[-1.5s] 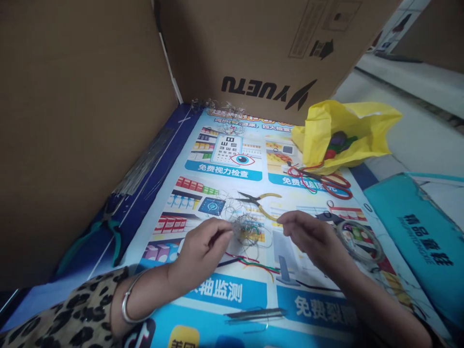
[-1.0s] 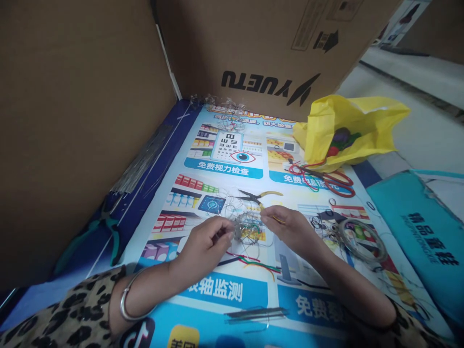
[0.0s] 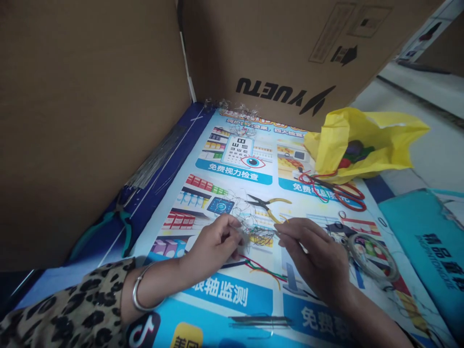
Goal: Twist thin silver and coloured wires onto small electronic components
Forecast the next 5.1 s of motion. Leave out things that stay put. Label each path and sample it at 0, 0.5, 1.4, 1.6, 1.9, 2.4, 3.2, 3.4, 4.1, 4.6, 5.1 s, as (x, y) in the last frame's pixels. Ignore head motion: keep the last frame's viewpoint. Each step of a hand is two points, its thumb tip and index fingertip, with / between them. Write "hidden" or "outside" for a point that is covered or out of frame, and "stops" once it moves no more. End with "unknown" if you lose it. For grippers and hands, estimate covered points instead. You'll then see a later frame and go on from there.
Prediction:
tangled silver wire bundle with green strand: (257, 233) (262, 236) (266, 238) (265, 236) (264, 233) (263, 233) (263, 239) (264, 238) (267, 239) (263, 238) (274, 235)
left hand: (242, 234)/(239, 230) (240, 249)/(252, 244) (244, 228)/(242, 232) (244, 227)/(247, 225) (242, 232)/(248, 229) (239, 237)/(252, 233) (247, 247)/(247, 253) (247, 245)/(250, 247) (244, 243)/(253, 242) (246, 243)/(255, 238) (250, 224)/(256, 224)
right hand: (284, 233)/(277, 233) (291, 233)/(282, 231) (298, 238)/(292, 248) (296, 238)/(288, 248) (293, 238)/(282, 245) (287, 243)/(279, 249) (297, 257)/(283, 251) (296, 266)/(282, 260) (298, 253)/(284, 252) (281, 244)/(274, 245) (300, 227)/(296, 235)

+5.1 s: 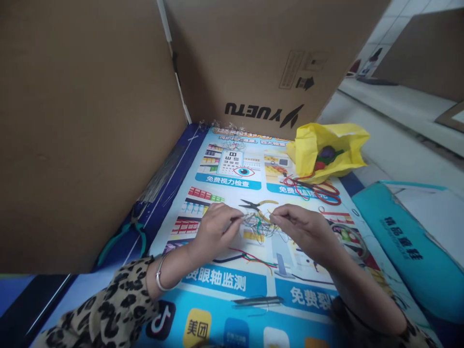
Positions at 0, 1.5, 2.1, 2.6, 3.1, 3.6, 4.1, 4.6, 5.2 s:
left hand: (240, 219)/(244, 218) (242, 225)/(252, 225) (255, 222)/(262, 219) (245, 226)/(250, 226) (243, 224)/(252, 217) (244, 231)/(253, 213) (243, 234)/(252, 209) (246, 236)/(253, 208) (246, 237)/(255, 224)
right hand: (274, 217)/(273, 224) (265, 238)/(266, 243) (265, 233)/(269, 239) (265, 234)/(270, 241) (264, 237)/(270, 247) (263, 238)/(269, 249) (262, 235)/(270, 244) stops

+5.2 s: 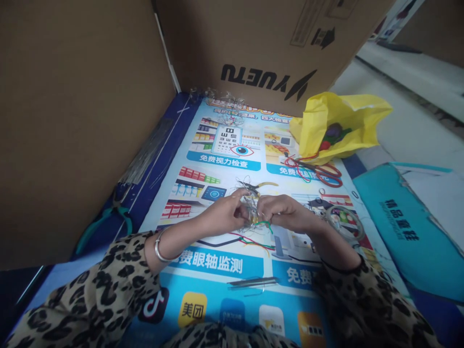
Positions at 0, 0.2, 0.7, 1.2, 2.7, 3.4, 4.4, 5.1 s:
tangled silver wire bundle with green strand: (252, 208) (251, 206) (250, 211) (251, 211) (254, 204) (257, 208) (257, 220) (254, 219)
left hand: (244, 222)/(254, 207) (248, 213)/(245, 197) (247, 201)/(239, 216) (251, 223)/(255, 226) (246, 218)/(244, 225) (256, 223)/(252, 226) (264, 234)/(265, 236) (243, 214)/(245, 212)
right hand: (268, 222)/(271, 230) (271, 222)/(274, 230) (269, 225)/(274, 234) (266, 224)/(272, 233) (265, 209)/(258, 210) (277, 202)/(271, 201) (267, 230)/(260, 234) (264, 232)/(258, 238)

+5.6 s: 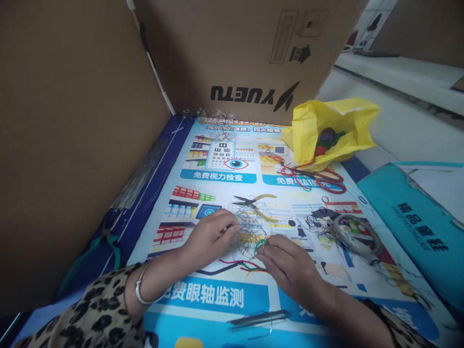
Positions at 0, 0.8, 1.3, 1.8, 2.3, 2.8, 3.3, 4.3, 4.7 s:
tangled silver wire bundle with green strand: (249, 238) (240, 229) (241, 232) (245, 233) (253, 236) (251, 237) (250, 236) (248, 234) (247, 231)
left hand: (237, 227)/(238, 235) (224, 202)/(225, 214) (222, 201)/(223, 215) (223, 205)/(226, 219) (230, 215)/(233, 226) (227, 208)/(232, 220) (225, 205)/(228, 222) (224, 201)/(226, 214) (224, 202)/(226, 215)
right hand: (263, 254)/(256, 261) (258, 236)/(254, 243) (261, 232)/(266, 247) (265, 220)/(268, 232) (271, 213)/(274, 224) (270, 219)/(272, 229) (271, 215)/(273, 225) (269, 212)/(270, 221) (271, 209)/(272, 219)

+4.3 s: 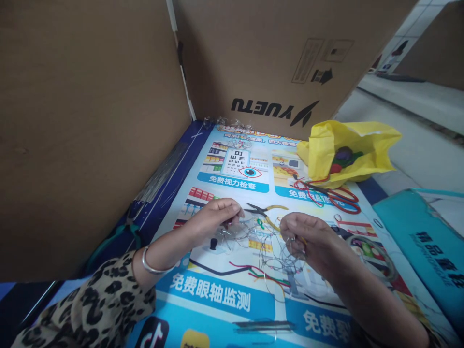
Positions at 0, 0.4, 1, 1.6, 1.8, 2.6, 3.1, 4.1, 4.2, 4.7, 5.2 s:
tangled silver wire bundle with green strand: (262, 240) (261, 237) (267, 236) (262, 234) (263, 236) (263, 240) (258, 238) (253, 239) (250, 240) (241, 248) (237, 244)
left hand: (241, 206)/(241, 219) (241, 207)/(242, 220) (240, 238)/(248, 220) (232, 234)/(246, 214) (232, 233)/(245, 215) (240, 217)/(242, 215) (234, 211)/(235, 211) (226, 210)/(236, 211) (226, 211)/(233, 209) (230, 213)/(232, 211) (231, 213)/(232, 211)
right hand: (284, 222)/(284, 230) (286, 219)/(286, 228) (288, 216)/(288, 224) (288, 217)/(288, 226) (288, 217)/(289, 226) (287, 221)/(287, 228) (280, 226)/(280, 234) (274, 244)/(279, 265) (271, 249)/(279, 274) (259, 260)/(264, 285) (247, 261)/(251, 285)

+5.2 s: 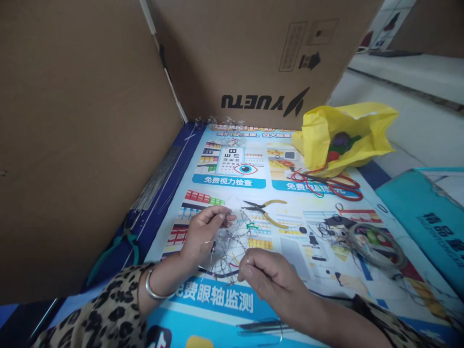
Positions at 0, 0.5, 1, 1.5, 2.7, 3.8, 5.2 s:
tangled silver wire bundle with green strand: (233, 246) (235, 247) (248, 245) (255, 222) (306, 214) (248, 187) (243, 152)
left hand: (226, 213)/(227, 212) (227, 218)/(230, 215) (220, 214)/(227, 210) (214, 196)/(234, 198) (228, 200)/(263, 184) (204, 187)/(232, 162) (210, 166)/(212, 156)
right hand: (241, 263)/(248, 287) (249, 261)/(254, 283) (267, 253)/(291, 277) (284, 238)/(292, 244) (348, 200)/(331, 208) (264, 222)/(251, 230) (269, 183)/(262, 182)

